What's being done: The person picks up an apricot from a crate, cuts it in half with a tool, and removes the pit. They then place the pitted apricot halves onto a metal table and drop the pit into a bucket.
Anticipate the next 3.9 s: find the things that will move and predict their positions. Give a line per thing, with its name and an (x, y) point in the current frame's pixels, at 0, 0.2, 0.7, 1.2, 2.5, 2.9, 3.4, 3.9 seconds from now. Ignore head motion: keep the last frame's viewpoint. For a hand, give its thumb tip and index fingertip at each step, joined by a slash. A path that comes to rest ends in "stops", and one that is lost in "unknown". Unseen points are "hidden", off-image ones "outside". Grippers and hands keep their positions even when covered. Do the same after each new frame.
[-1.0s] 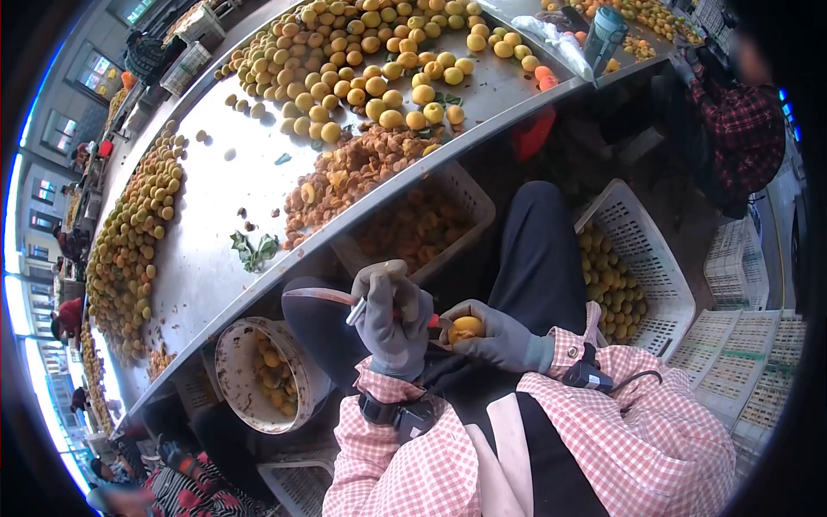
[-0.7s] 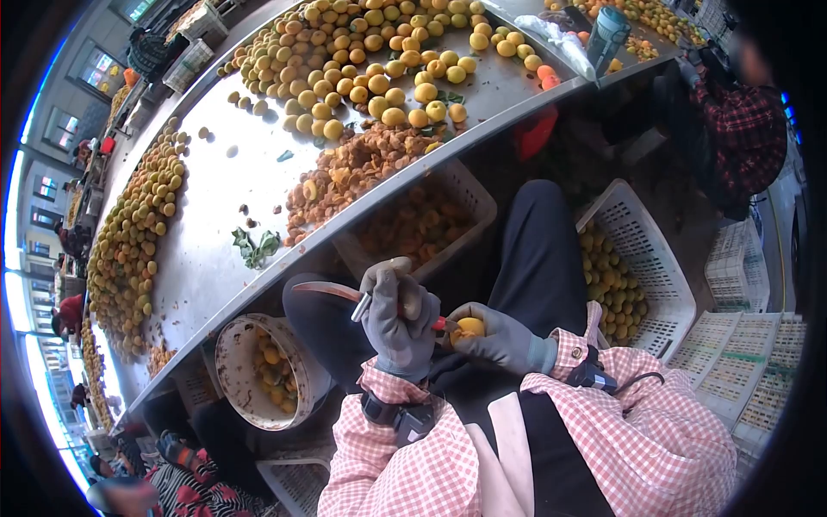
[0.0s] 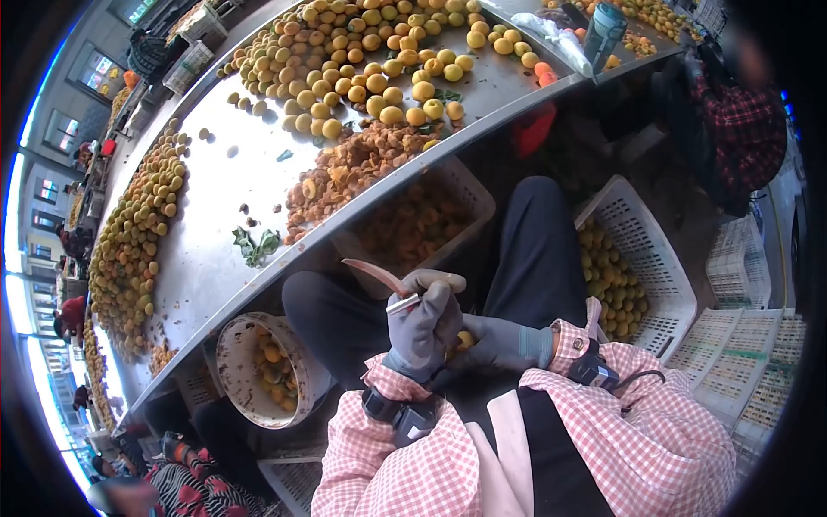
curved knife with red pitting tool: (408, 293) (375, 295) (379, 295) (405, 291) (386, 287) (430, 299) (373, 272) (412, 282)
yellow apricot: (463, 340) (461, 322) (454, 314) (454, 325) (445, 325) (446, 324) (449, 323) hidden
left hand: (438, 286)/(452, 285) (387, 269)/(404, 264) (403, 271)/(419, 265) (433, 277)/(446, 271) (417, 274)/(434, 273) (462, 291)/(470, 298) (393, 257)/(414, 253) (444, 277)/(456, 279)
right hand: (449, 365)/(433, 342) (452, 339)/(444, 314) (450, 324)/(440, 312) (447, 342)/(432, 315) (436, 341)/(426, 318) (453, 372)/(441, 364) (440, 339)/(432, 301) (426, 362)/(417, 344)

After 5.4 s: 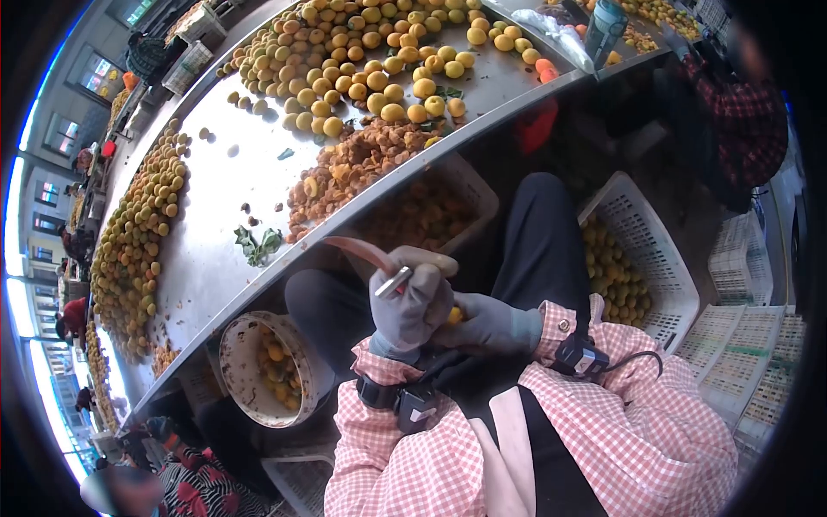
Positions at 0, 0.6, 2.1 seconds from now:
curved knife with red pitting tool: (395, 273) (389, 261) (383, 221)
yellow apricot: (452, 315) (448, 315) (416, 227)
left hand: (419, 270)/(439, 270) (411, 244)/(429, 245) (402, 211)/(406, 212)
right hand: (435, 334)/(420, 316) (429, 338)/(422, 298) (444, 232)/(427, 213)

